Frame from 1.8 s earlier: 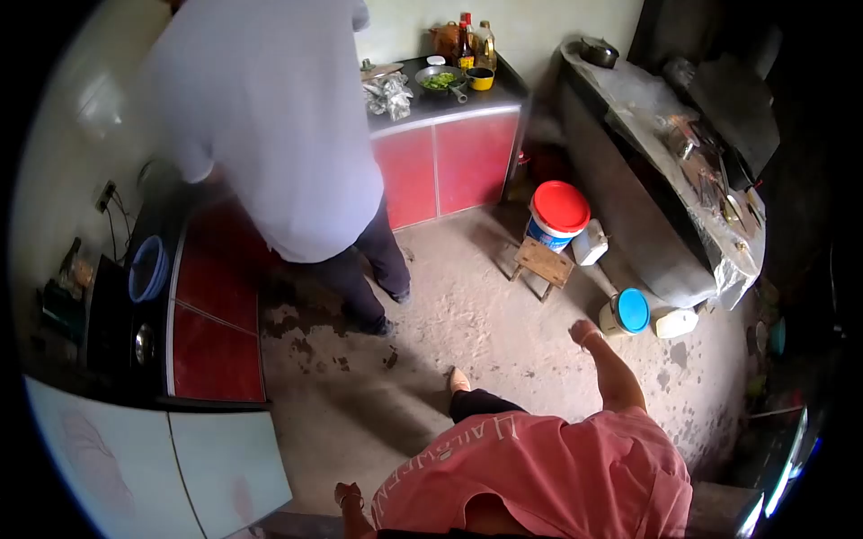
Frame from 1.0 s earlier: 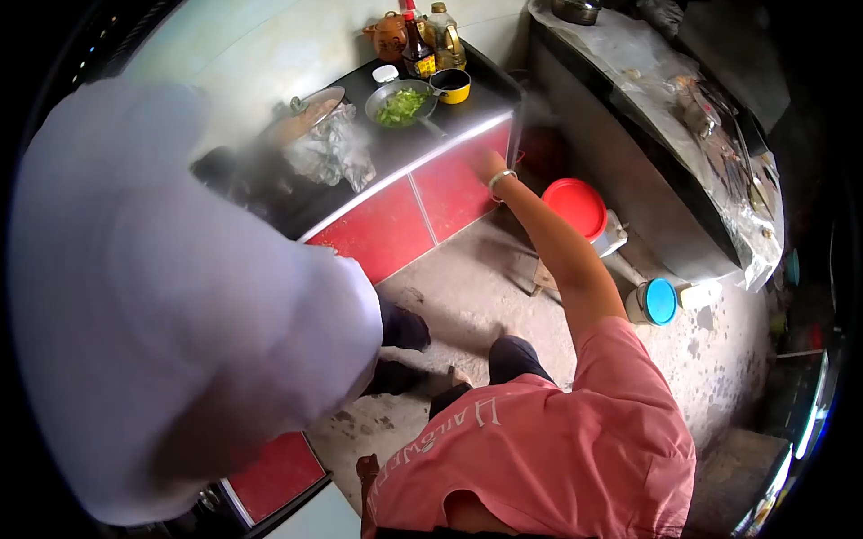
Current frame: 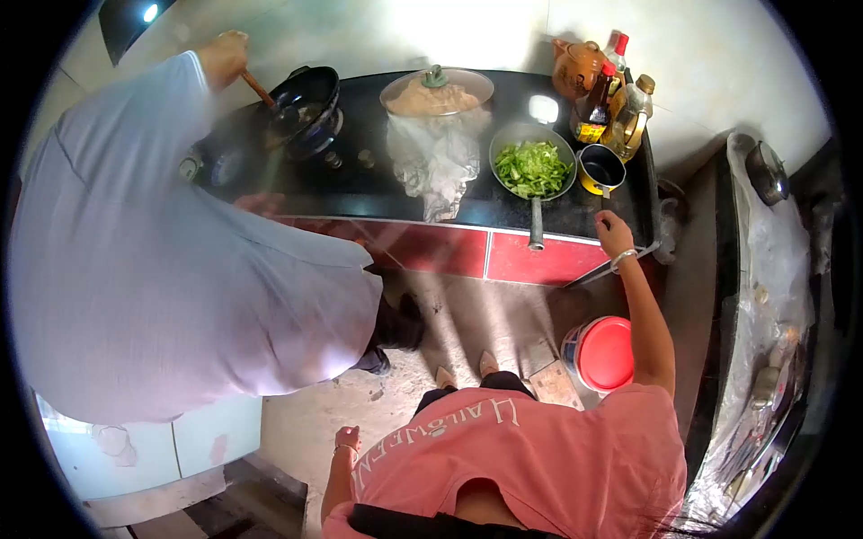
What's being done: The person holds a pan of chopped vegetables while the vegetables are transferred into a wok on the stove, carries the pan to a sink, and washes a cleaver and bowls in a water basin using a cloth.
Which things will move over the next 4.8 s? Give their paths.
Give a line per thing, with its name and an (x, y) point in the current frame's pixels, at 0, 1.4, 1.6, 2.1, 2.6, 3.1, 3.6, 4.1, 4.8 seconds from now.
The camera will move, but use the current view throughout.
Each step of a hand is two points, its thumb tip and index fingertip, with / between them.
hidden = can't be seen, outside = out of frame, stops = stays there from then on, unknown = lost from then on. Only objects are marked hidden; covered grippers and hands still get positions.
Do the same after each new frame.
metal pan of chopped green peppers: (533, 163) (533, 163) (530, 160) (535, 173) (498, 314) (320, 448) (227, 448) (196, 405) (203, 344)
left hand: (357, 426)/(357, 432) (365, 430)/(366, 436) (365, 431)/(366, 436) (370, 447)/(372, 453) (359, 486)/(361, 490) (338, 527)/(341, 527) (234, 478)/(237, 466) (199, 427)/(202, 419) (187, 371)/(191, 371)
right hand: (598, 221)/(598, 216) (548, 209)/(538, 215) (534, 209)/(532, 217) (533, 236)/(539, 240) (503, 429)/(508, 424) (350, 515)/(355, 510) (244, 486)/(246, 482) (200, 440)/(205, 439) (212, 354)/(215, 357)

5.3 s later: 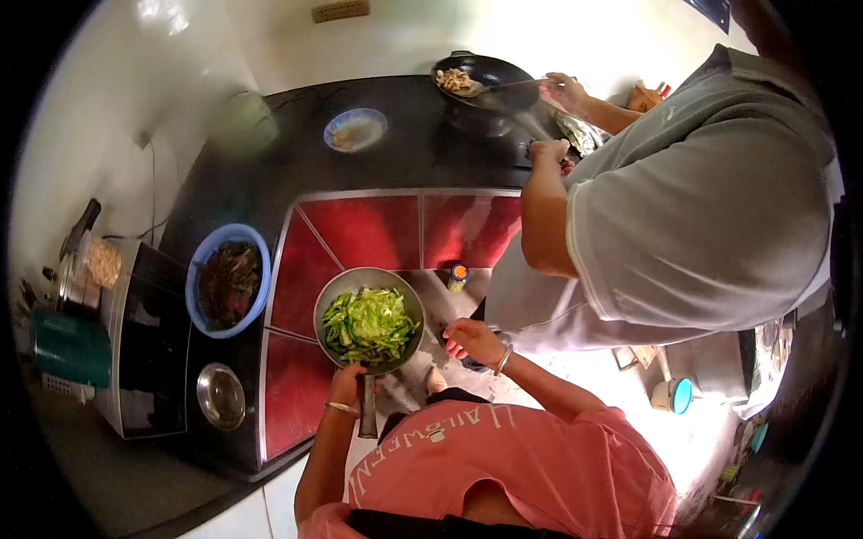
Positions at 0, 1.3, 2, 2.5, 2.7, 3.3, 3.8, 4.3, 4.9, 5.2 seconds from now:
metal pan of chopped green peppers: (368, 321) (378, 258) (385, 270) (383, 269) (381, 269) (378, 273) (382, 280) stops
left hand: (360, 367)/(370, 370) (363, 301)/(371, 306) (371, 312)/(383, 314) (367, 309)/(378, 313) (364, 310)/(375, 315) (362, 312)/(374, 315) (367, 318)/(378, 321) stops
right hand: (451, 333)/(447, 338) (460, 288)/(455, 292) (471, 296)/(467, 302) (468, 298)/(464, 304) (465, 300)/(462, 306) (466, 302)/(462, 307) (471, 308)/(467, 312) (476, 308)/(473, 313) (477, 304)/(472, 309) (475, 300)/(471, 304)

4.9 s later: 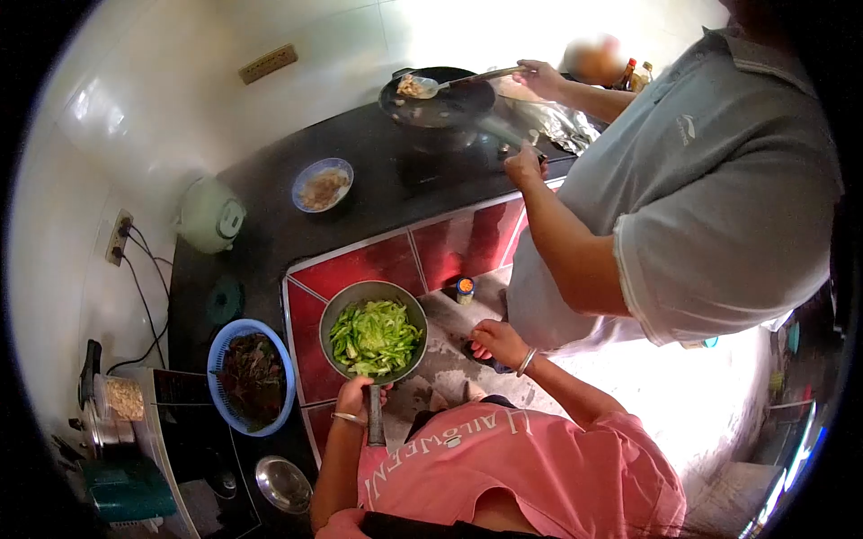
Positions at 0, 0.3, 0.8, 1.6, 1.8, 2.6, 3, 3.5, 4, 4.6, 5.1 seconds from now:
metal pan of chopped green peppers: (374, 333) (373, 332) (375, 334) (369, 323) (371, 326) (371, 328) (374, 326) (379, 319) stops
left hand: (368, 377)/(380, 377) (371, 376)/(381, 377) (375, 377)/(386, 376) (367, 367)/(376, 370) (368, 373)/(377, 376) (366, 375)/(379, 376) (367, 371)/(379, 372) (376, 362)/(385, 362) stops
right hand: (476, 332)/(471, 338) (472, 329)/(468, 333) (470, 331)/(467, 338) (435, 338)/(428, 312) (431, 346)/(425, 316) (445, 338)/(442, 319) (447, 335)/(444, 321) (462, 314)/(457, 301) stops

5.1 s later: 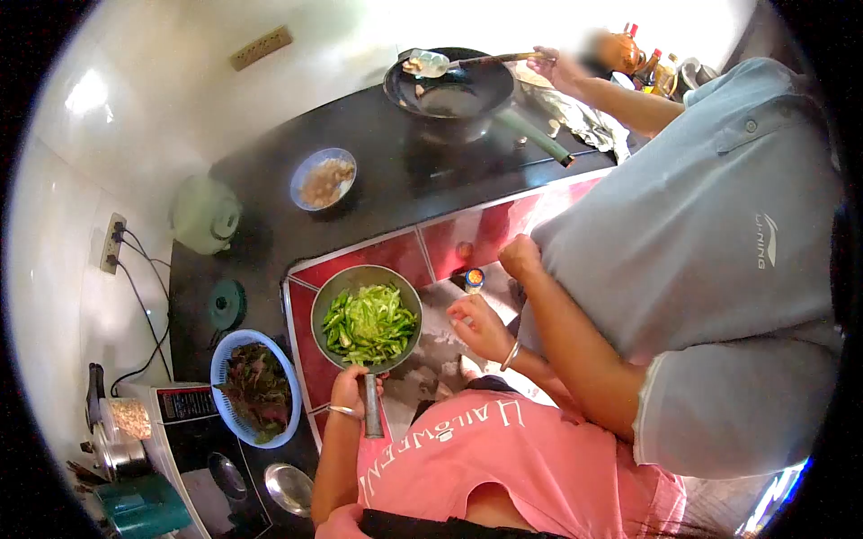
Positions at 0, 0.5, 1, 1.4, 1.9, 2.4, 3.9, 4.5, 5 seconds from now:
metal pan of chopped green peppers: (365, 319) (362, 323) (360, 324) (361, 323) (361, 322) (362, 312) (375, 201) (386, 175) (394, 114)
left hand: (363, 368)/(373, 368) (359, 369)/(369, 367) (356, 371)/(368, 370) (356, 370)/(367, 368) (356, 370)/(370, 367) (355, 360)/(368, 357) (364, 254)/(376, 254) (373, 224)/(386, 226) (383, 151)/(396, 156)
right hand: (458, 324)/(454, 314) (456, 328)/(451, 316) (455, 332)/(452, 319) (456, 333)/(453, 320) (460, 328)/(458, 316) (462, 323)/(458, 310) (380, 229)/(351, 173) (392, 191)/(372, 171) (405, 64)/(403, 63)

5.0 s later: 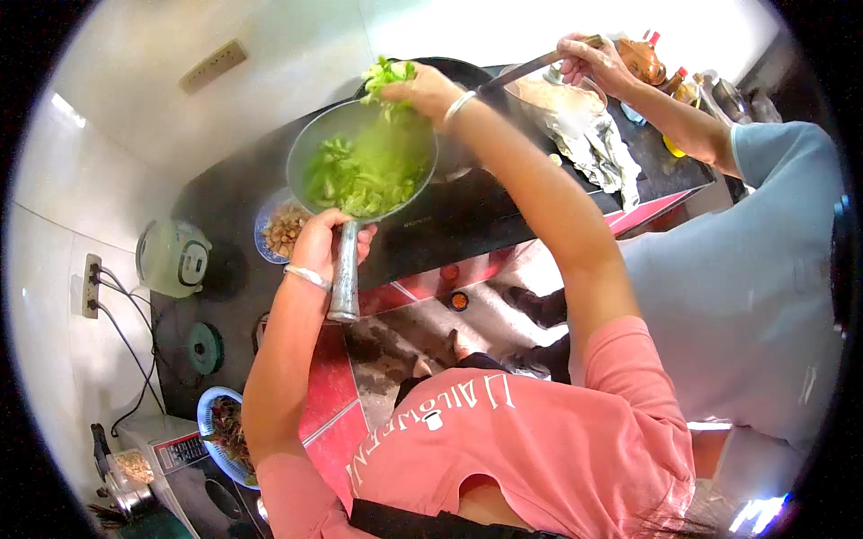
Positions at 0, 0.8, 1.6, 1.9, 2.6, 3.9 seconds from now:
metal pan of chopped green peppers: (363, 162) (348, 243) (314, 302) (311, 308) (316, 306) (322, 308)
left hand: (347, 213)/(363, 211) (340, 302)/(356, 297) (317, 345)/(330, 340) (313, 352)/(326, 347) (318, 355)/(330, 350) (321, 359)/(334, 352)
right hand: (380, 94)/(379, 86) (342, 258)/(320, 231) (291, 249)/(292, 242) (294, 287)/(294, 287) (317, 327)/(306, 316) (338, 344)/(305, 300)

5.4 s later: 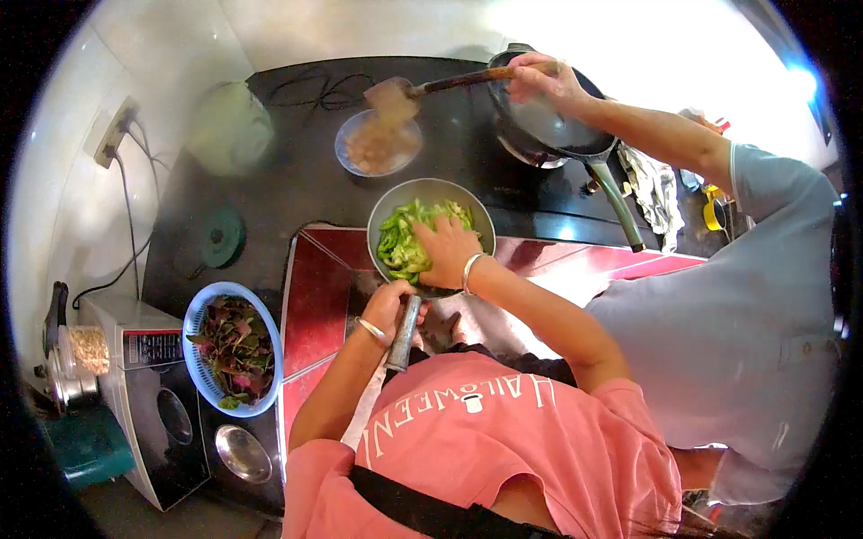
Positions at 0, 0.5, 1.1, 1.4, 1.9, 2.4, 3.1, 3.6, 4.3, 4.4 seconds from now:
metal pan of chopped green peppers: (430, 239) (436, 233) (460, 204) (479, 183) (509, 155) (489, 163) (480, 186) (515, 160) (475, 196) (477, 207)
handful of sliced green peppers: hidden (444, 225) (462, 185) (500, 137) (571, 78) (552, 121) (552, 121) (552, 121) hidden hidden
handful of sliced green peppers: hidden hidden hidden hidden hidden hidden (468, 189) (591, 86) (617, 131) (617, 131)
left hand: (411, 285)/(424, 296) (414, 283)/(425, 291) (433, 257)/(447, 258) (453, 233)/(467, 235) (486, 200)/(495, 205) (467, 209)/(479, 215) (450, 231)/(463, 240) (487, 201)/(496, 210) (448, 242)/(459, 247) (449, 251)/(458, 256)
right hand: (426, 274)/(420, 227) (436, 258)/(429, 232) (468, 200)/(471, 171) (500, 155)/(499, 135) (569, 76)/(564, 71) (558, 90)/(560, 82) (457, 209)/(436, 177) (528, 99)/(525, 84) (556, 128)/(549, 119) (517, 178)/(511, 165)

